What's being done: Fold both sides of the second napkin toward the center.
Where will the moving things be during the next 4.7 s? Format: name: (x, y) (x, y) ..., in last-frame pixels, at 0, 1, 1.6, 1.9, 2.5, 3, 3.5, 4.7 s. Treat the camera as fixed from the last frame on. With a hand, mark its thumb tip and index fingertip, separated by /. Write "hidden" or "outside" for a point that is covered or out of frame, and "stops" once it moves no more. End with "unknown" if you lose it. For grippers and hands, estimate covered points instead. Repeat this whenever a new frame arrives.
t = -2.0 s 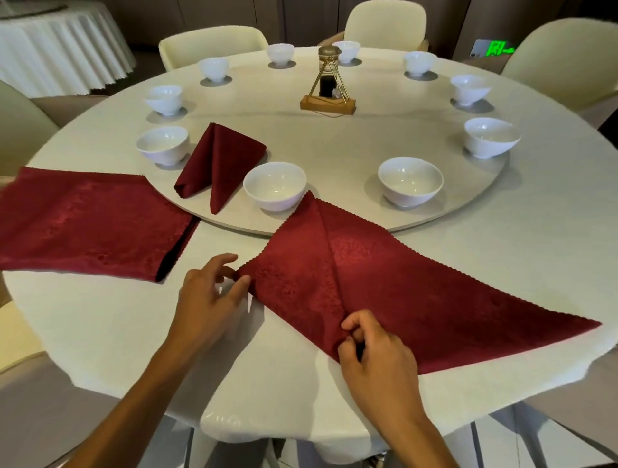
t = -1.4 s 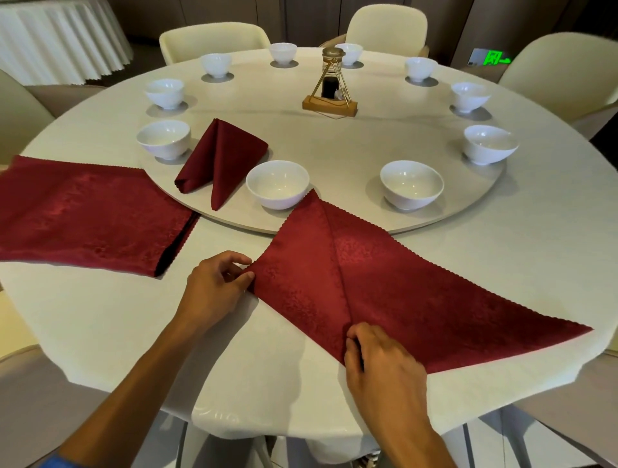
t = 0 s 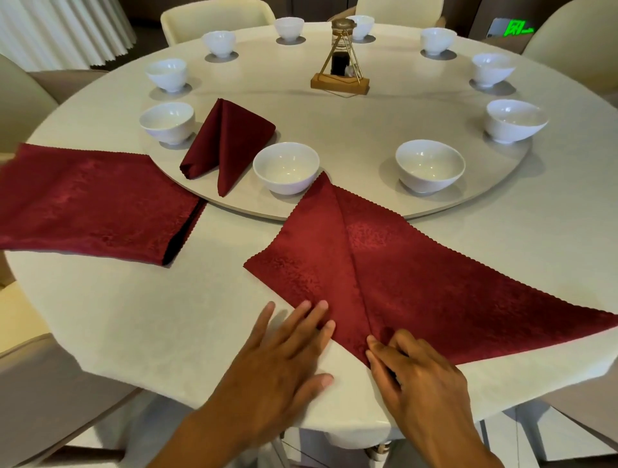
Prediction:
dark red cloth napkin: (391, 282) (391, 285) (399, 284) (397, 284) (393, 282) (399, 283) (390, 276) (351, 259)
left hand: (320, 363)/(322, 315) (370, 350)/(346, 301) (375, 352)/(349, 295) (379, 365)/(348, 298) (379, 365)/(348, 300) (379, 366)/(348, 298) (381, 367)/(349, 297) (378, 372)/(363, 330)
right hand: (373, 349)/(371, 348) (414, 244)/(415, 239) (431, 229)/(426, 237) (496, 267)/(501, 263) (608, 324)/outside (602, 301)/(595, 315) outside (360, 179)/(359, 187)

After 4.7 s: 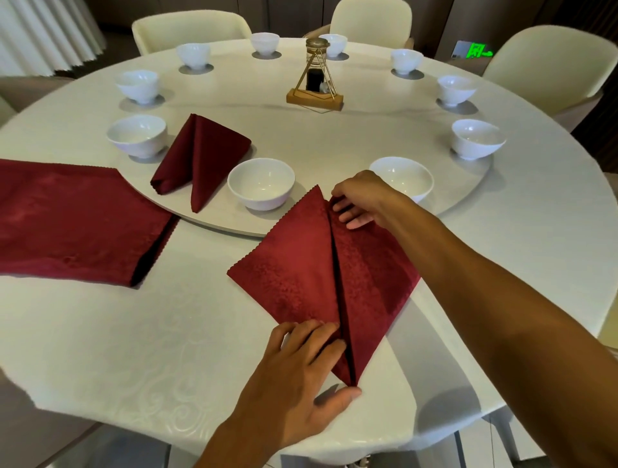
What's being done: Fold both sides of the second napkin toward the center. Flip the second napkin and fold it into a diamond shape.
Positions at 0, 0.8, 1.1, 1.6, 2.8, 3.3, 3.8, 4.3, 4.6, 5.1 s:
dark red cloth napkin: (326, 275) (329, 269) (330, 265) (332, 268) (334, 266) (386, 322) (344, 366) (340, 370) (340, 377) (343, 376)
left hand: (354, 389)/(339, 346) (354, 379)/(348, 340) (354, 370)/(346, 345) (353, 369)/(344, 344) (326, 334)/(352, 309) (362, 262)/(363, 258) (334, 300)/(335, 301) (327, 267)/(328, 261) (325, 279)/(331, 258) (253, 358)/(264, 318)
right hand: (334, 195)/(334, 202) (373, 267)/(360, 252) (368, 374)/(358, 325) (380, 361)/(364, 319) (391, 311)/(371, 280) (475, 283)/(441, 282) (389, 307)/(372, 305) (345, 269)/(340, 250) (349, 273)/(341, 247) (343, 307)/(341, 266)

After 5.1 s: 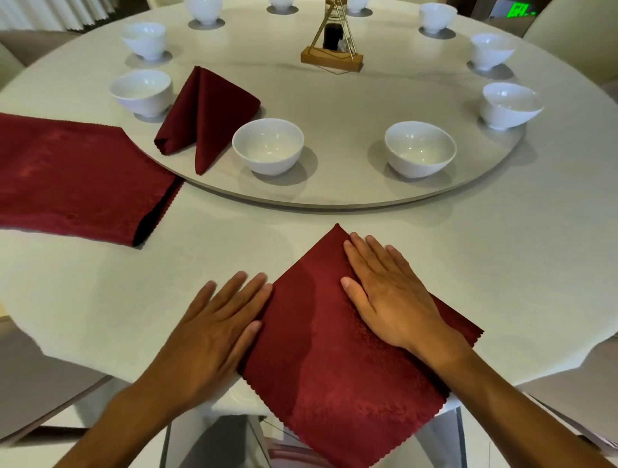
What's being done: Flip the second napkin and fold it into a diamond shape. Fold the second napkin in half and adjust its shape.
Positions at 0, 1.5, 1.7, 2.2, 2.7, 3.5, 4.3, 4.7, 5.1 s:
dark red cloth napkin: (343, 347) (347, 343) (343, 344) (341, 288) (341, 290) (343, 331) (343, 315) (345, 300) (347, 299)
left hand: (252, 323)/(265, 285) (307, 266)/(302, 236) (300, 271)/(296, 261) (293, 221)/(297, 219) (294, 230)/(296, 221) (276, 340)/(287, 330) (348, 354)/(341, 309) (356, 341)/(344, 294) (362, 349)/(348, 293)
right hand: (348, 278)/(349, 237) (402, 269)/(402, 259) (372, 270)/(376, 263) (376, 220)/(377, 226) (377, 227)/(378, 232) (400, 355)/(383, 350) (359, 343)/(358, 301) (358, 320)/(359, 283) (381, 309)/(384, 275)

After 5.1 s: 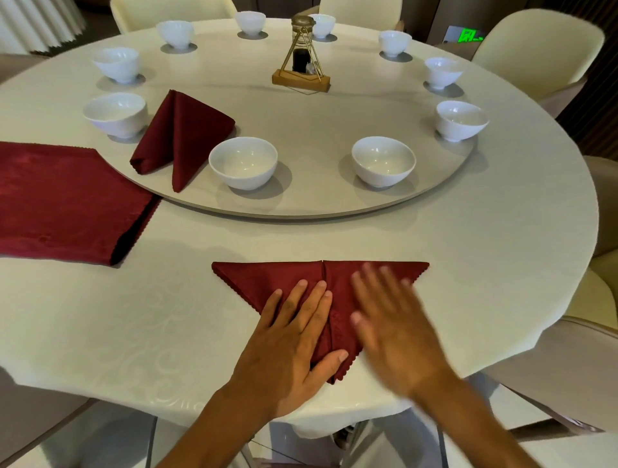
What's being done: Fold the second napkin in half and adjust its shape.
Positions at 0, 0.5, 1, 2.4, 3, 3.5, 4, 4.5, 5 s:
dark red cloth napkin: (325, 302) (324, 299) (322, 300) (327, 301) (326, 301) (327, 298) (329, 297) (340, 308) (320, 299)
left hand: (342, 348)/(327, 297) (323, 331)/(326, 286) (255, 278)/(250, 244) (332, 308)/(327, 275) (310, 292)/(335, 265) (313, 271)/(336, 274) (308, 271)/(345, 267) (339, 265)/(357, 251) (293, 332)/(300, 294)
right hand: (357, 308)/(359, 278) (331, 341)/(335, 318) (317, 350)/(331, 318) (360, 307)/(358, 266) (309, 369)/(326, 338) (307, 372)/(327, 342) (304, 378)/(321, 337) (345, 290)/(333, 270) (358, 332)/(355, 284)

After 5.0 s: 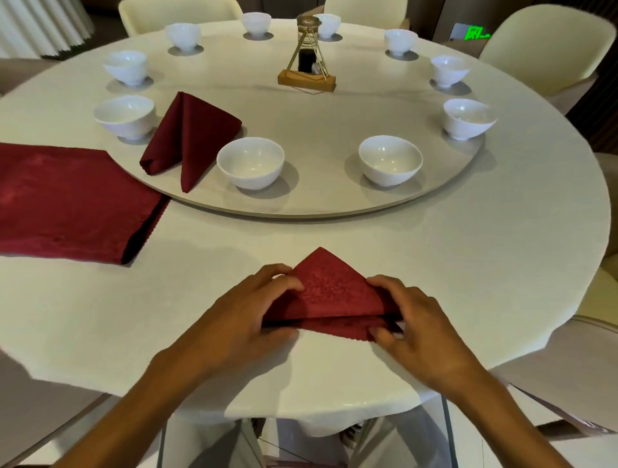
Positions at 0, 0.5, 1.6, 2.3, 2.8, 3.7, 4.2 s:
dark red cloth napkin: (328, 297) (326, 292) (337, 293) (331, 291) (321, 288) (325, 287) (327, 241)
left hand: (302, 330)/(308, 292) (278, 336)/(277, 318) (332, 285)/(329, 247) (325, 286)/(328, 253) (274, 285)/(280, 260) (314, 284)/(304, 280) (358, 295)/(360, 263)
right hand: (366, 331)/(363, 283) (387, 307)/(381, 298) (401, 324)/(392, 306) (327, 280)/(336, 244) (334, 267)/(348, 232) (346, 288)/(359, 249) (359, 255)/(344, 236)

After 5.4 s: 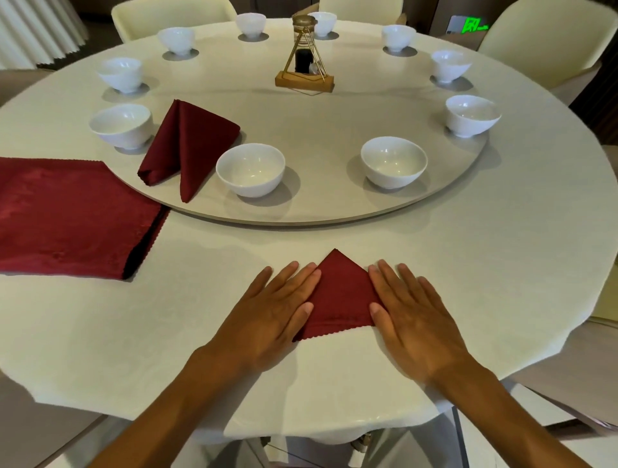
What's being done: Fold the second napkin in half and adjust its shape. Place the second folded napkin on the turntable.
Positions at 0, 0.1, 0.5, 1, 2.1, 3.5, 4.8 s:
dark red cloth napkin: (340, 299) (340, 300) (339, 301) (349, 296) (330, 174) (300, 161) (300, 161)
left hand: (308, 298)/(318, 272) (304, 301)/(313, 273) (300, 306)/(306, 271) (302, 310)/(301, 269) (324, 199)/(314, 195) (319, 249)/(307, 223) (112, 259)/(118, 268)
right hand: (383, 303)/(376, 262) (387, 307)/(380, 264) (376, 302)/(376, 269) (350, 273)/(351, 268) (334, 200)/(346, 195) (412, 224)/(416, 208) (320, 241)/(336, 209)

